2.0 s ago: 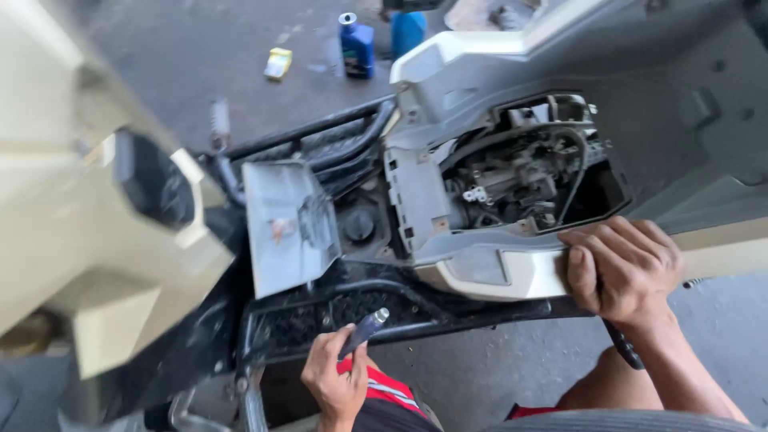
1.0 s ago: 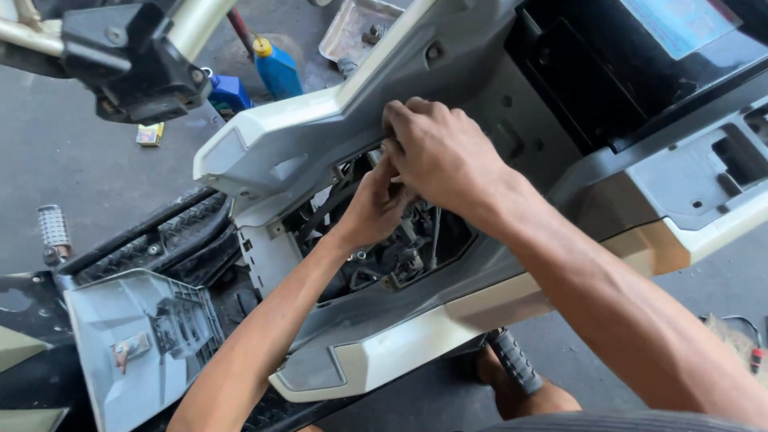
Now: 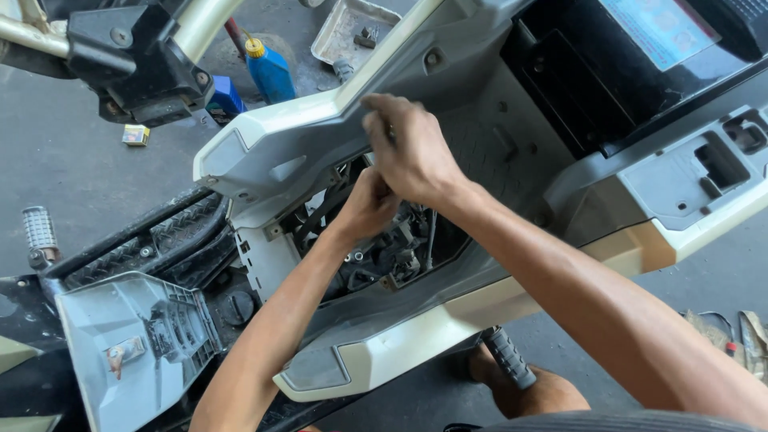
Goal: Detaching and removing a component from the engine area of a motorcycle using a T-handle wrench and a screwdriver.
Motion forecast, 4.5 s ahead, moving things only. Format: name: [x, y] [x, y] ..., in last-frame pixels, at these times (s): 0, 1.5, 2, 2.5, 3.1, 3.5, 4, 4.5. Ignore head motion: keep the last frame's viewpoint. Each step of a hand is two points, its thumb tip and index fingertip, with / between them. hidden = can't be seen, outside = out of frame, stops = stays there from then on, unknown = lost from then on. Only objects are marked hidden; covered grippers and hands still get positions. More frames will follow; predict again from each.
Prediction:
dark-handled screwdriver: [390, 134] outside outside outside outside outside hidden hidden
left hand: [396, 186]/[417, 182] outside outside outside outside outside outside outside

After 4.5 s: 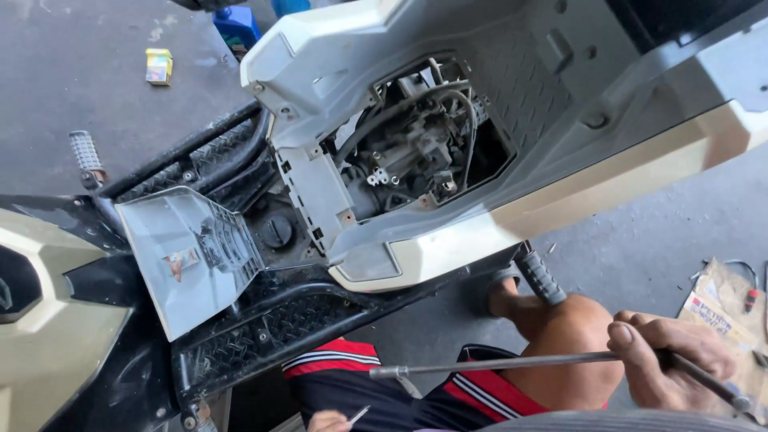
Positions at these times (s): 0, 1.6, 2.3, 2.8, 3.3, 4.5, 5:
metal T-handle socket wrench: [540, 361] [717, 313] outside outside outside outside outside
left hand: [352, 431]/[354, 420] [493, 355]/[517, 310] [452, 112]/[459, 102] [453, 110]/[463, 95] [451, 109]/[463, 99] [459, 109]/[463, 104] [466, 110]/[467, 103]
right hand: [619, 321]/[630, 364] outside outside unknown

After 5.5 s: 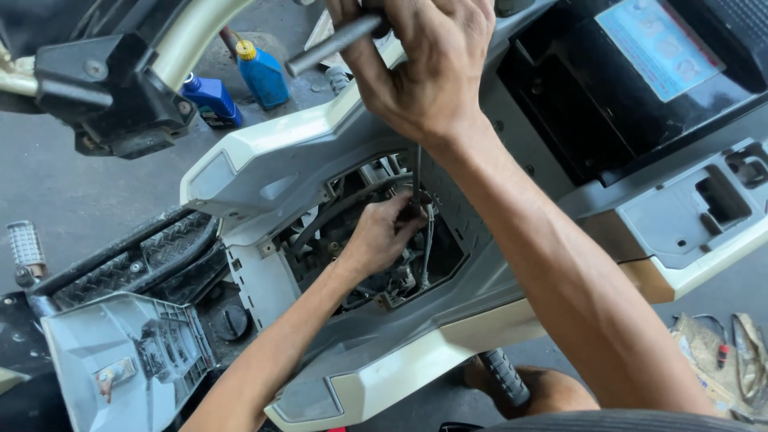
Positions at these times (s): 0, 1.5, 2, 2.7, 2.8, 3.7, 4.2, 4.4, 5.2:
metal T-handle socket wrench: [416, 120] [442, 240] [442, 235] [468, 175] [450, 221] [447, 234] [452, 232] [527, 172] [451, 93]
right hand: [350, 16]/[358, 22] [507, 314]/[479, 259] [506, 309]/[482, 247] [516, 299]/[494, 233] [508, 303]/[482, 242] [511, 301]/[486, 245] [511, 298]/[482, 247] [538, 271]/[519, 213] [425, 157]/[414, 140]

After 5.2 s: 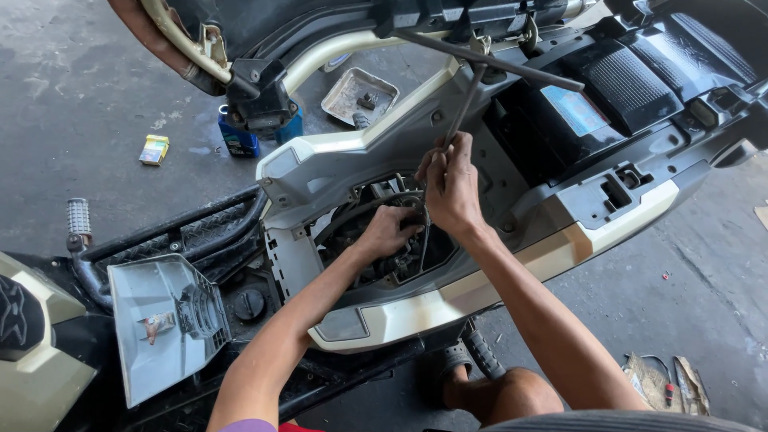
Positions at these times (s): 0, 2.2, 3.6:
metal T-handle socket wrench: [456, 124] [437, 159] [433, 182]
right hand: [441, 156]/[435, 144] [442, 105]/[457, 120] [453, 129]/[457, 108]

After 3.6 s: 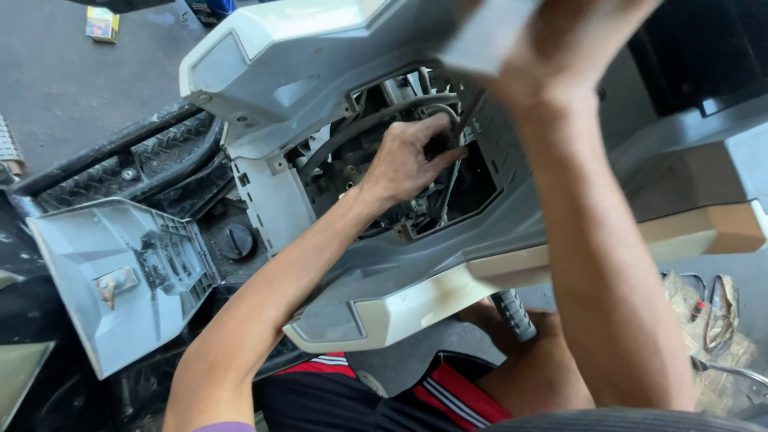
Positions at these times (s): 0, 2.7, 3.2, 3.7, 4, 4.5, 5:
metal T-handle socket wrench: [475, 98] [514, 79] [539, 59] [500, 25] outside [539, 43] [548, 19]
left hand: [464, 150]/[452, 145] [478, 149]/[483, 132] [482, 148]/[485, 129] [477, 148]/[463, 138] [503, 107]/[526, 81] [493, 110]/[482, 122] [482, 120]/[488, 121]
right hand: outside outside [562, 51]/outside outside outside outside outside

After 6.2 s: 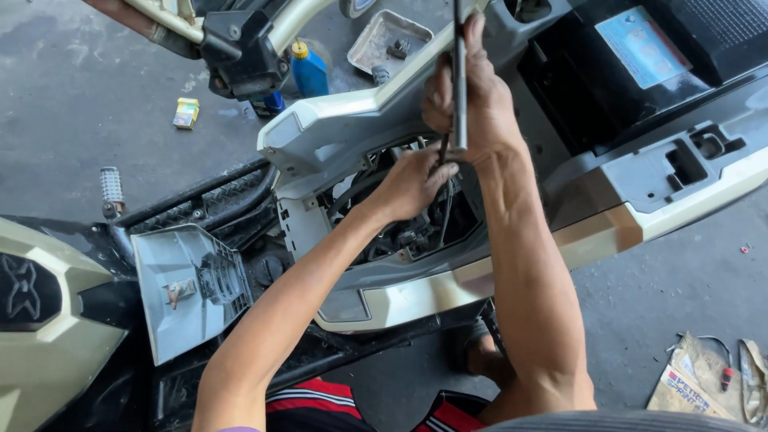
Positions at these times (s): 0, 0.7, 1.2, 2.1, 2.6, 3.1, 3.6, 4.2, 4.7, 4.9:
metal T-handle socket wrench: [452, 102] [457, 109] [501, 111] [479, 107] [471, 105] [474, 110] [475, 109] [478, 110] [469, 114] [464, 113]
left hand: [457, 168]/[456, 173] [460, 164]/[456, 154] [480, 171]/[453, 169] [466, 159]/[455, 165] [455, 161]/[457, 174] [463, 160]/[457, 164] [451, 168]/[459, 175] [465, 173]/[457, 171] [446, 169]/[454, 170] [452, 166]/[447, 170]
right hand: [478, 30]/[448, 99] [468, 76]/[459, 82] [469, 112]/[485, 108] [464, 125]/[455, 95] [461, 125]/[447, 113] [456, 126]/[454, 101] [457, 120]/[464, 104] [470, 124]/[459, 107] [455, 124]/[458, 114] [451, 130]/[444, 107]

